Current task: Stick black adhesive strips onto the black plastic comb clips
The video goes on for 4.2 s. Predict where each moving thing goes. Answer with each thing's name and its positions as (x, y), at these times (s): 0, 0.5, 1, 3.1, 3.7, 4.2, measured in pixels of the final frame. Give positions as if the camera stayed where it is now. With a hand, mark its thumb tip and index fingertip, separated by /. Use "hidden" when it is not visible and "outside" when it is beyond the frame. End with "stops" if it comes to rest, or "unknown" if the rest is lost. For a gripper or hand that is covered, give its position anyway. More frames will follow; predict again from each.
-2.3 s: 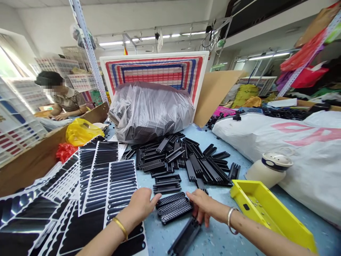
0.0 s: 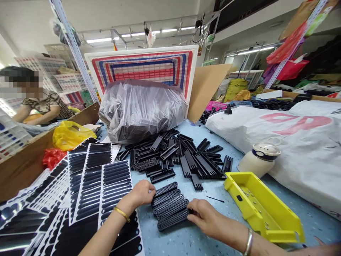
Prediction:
black plastic comb clip: (175, 219) (173, 216) (174, 216) (170, 236) stops
black plastic comb clip: (165, 189) (166, 188) (165, 190) (162, 201) stops
black plastic comb clip: (166, 197) (167, 194) (168, 196) (164, 210) stops
black plastic comb clip: (169, 204) (170, 201) (170, 202) (166, 219) stops
black plastic comb clip: (173, 211) (172, 208) (172, 209) (167, 228) stops
sheet of black adhesive strips: (117, 199) (117, 199) (117, 199) (108, 237) (103, 225) (100, 225)
left hand: (154, 192)/(157, 198) (166, 235)/(161, 191) (155, 193)/(153, 184) outside outside outside
right hand: (192, 219)/(188, 216) (188, 203)/(191, 212) (176, 175)/(174, 186) outside outside outside

